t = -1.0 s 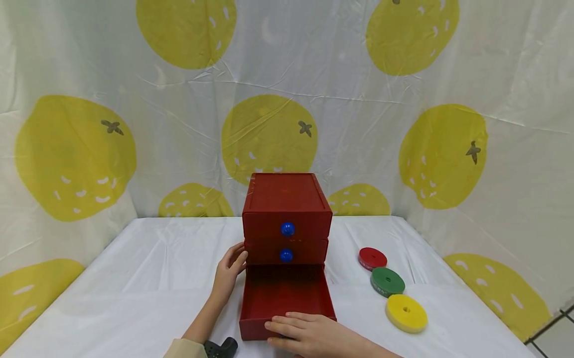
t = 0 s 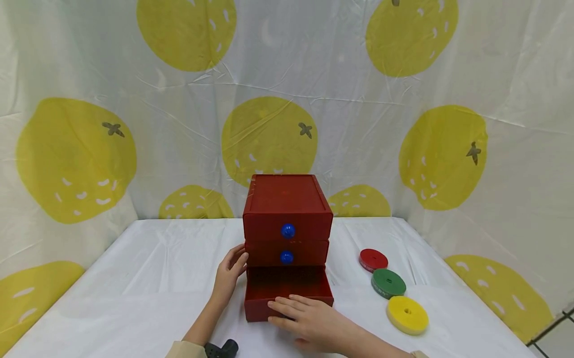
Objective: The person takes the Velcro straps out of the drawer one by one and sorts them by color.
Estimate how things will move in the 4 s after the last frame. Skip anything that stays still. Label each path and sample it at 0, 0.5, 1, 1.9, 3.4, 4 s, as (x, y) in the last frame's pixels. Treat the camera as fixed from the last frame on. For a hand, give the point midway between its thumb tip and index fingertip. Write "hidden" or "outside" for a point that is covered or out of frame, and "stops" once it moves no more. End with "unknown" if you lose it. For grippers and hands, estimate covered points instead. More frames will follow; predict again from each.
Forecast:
red drawer with blue knob: (288, 294) (287, 287) (286, 283) (286, 279) stops
right hand: (286, 337) (289, 322) (291, 314) (290, 305) (289, 298) (292, 292)

